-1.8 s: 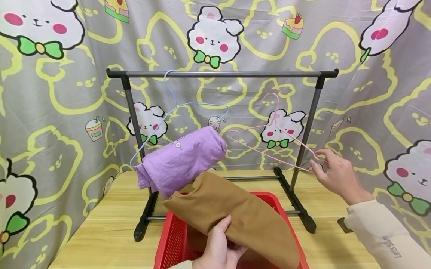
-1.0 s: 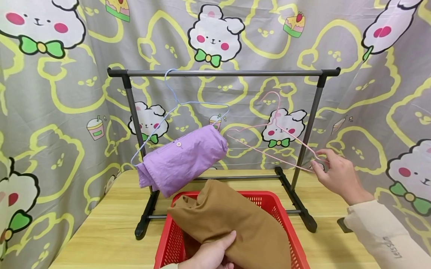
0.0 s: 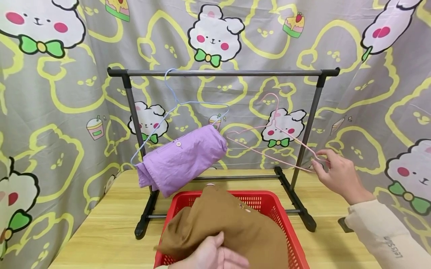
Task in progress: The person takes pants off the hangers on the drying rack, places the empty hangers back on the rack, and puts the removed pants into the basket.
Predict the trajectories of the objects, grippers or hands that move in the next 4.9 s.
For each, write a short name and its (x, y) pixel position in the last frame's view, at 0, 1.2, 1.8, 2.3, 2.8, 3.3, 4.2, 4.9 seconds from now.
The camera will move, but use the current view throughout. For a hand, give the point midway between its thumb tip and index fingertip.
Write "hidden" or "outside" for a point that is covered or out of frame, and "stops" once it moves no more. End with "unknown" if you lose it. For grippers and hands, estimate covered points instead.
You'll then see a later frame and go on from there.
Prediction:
brown pants: (228, 229) (235, 235) (236, 235) (234, 234) stops
pink hanger: (274, 138) (272, 141) (273, 138) (272, 135) (272, 135) (277, 129) (277, 118) (283, 110)
left hand: (234, 249) (244, 261) (235, 262) (233, 267) (232, 263) (236, 266) (226, 264) (219, 246)
right hand: (318, 160) (318, 162) (318, 160) (317, 158) (318, 156) (323, 152) (325, 141) (330, 134)

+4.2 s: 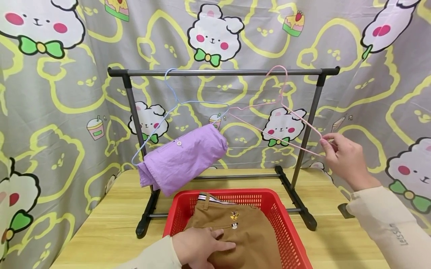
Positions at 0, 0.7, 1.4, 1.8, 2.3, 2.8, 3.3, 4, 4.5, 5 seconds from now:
pink hanger: (277, 117) (283, 110) (282, 115) (282, 118) (282, 120) (283, 123) stops
left hand: (227, 263) (219, 246) (200, 224) (185, 211) (173, 204) (166, 203) (159, 189) (141, 175) (137, 162) (139, 153)
right hand: (326, 141) (330, 133) (327, 136) (326, 139) (330, 141) (333, 135) (317, 139) (299, 140) stops

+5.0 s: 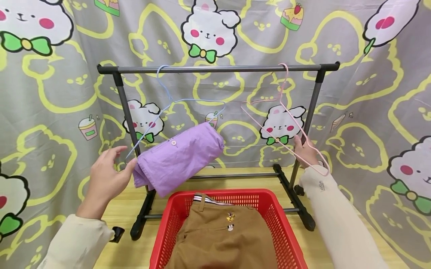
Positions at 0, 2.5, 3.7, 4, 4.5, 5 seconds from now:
left hand: (129, 154) (168, 205) (124, 149) (136, 146) (143, 150) (140, 149)

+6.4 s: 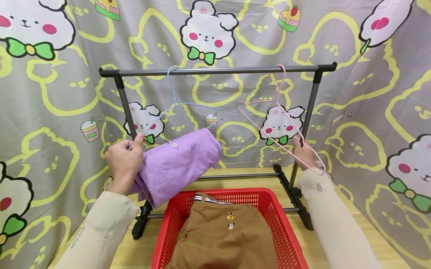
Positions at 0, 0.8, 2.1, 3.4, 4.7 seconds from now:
blue hanger: (176, 117) (176, 110) (180, 113) (192, 124) (194, 125)
purple pants: (178, 164) (178, 159) (180, 163) (186, 173) (188, 175)
left hand: (138, 142) (134, 139) (133, 140) (142, 149) (145, 151)
right hand: (298, 145) (297, 145) (295, 142) (295, 144) (285, 155)

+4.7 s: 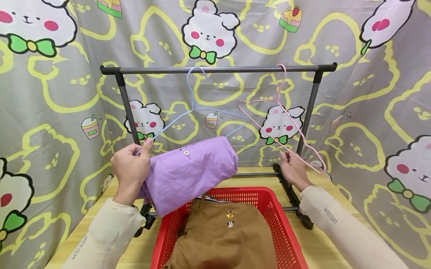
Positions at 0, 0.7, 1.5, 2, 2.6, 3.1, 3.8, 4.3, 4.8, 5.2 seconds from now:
blue hanger: (195, 123) (195, 123) (196, 121) (198, 117) (198, 116) (193, 113) (193, 116) (199, 120) stops
purple pants: (189, 173) (189, 172) (190, 170) (194, 167) (196, 166) (195, 166) (194, 165) (195, 164) (194, 162) (195, 159)
right hand: (285, 155) (258, 163) (237, 168) (220, 175) (209, 174) (206, 167) (207, 161) (208, 154) (207, 151) (206, 149)

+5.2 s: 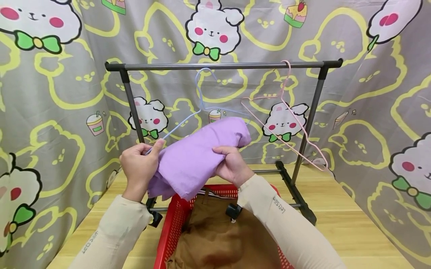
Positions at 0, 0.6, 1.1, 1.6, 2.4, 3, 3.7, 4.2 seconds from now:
blue hanger: (201, 117) (198, 113) (195, 111) (195, 113) (192, 112) (194, 113) (195, 117) (192, 119)
purple pants: (199, 155) (202, 150) (203, 148) (205, 150) (207, 148) stops
left hand: (158, 147) (156, 146) (156, 146) (157, 148) (153, 148) (154, 150) (154, 153) (151, 155)
right hand: (210, 146) (213, 142) (215, 142) (218, 142) (221, 140) stops

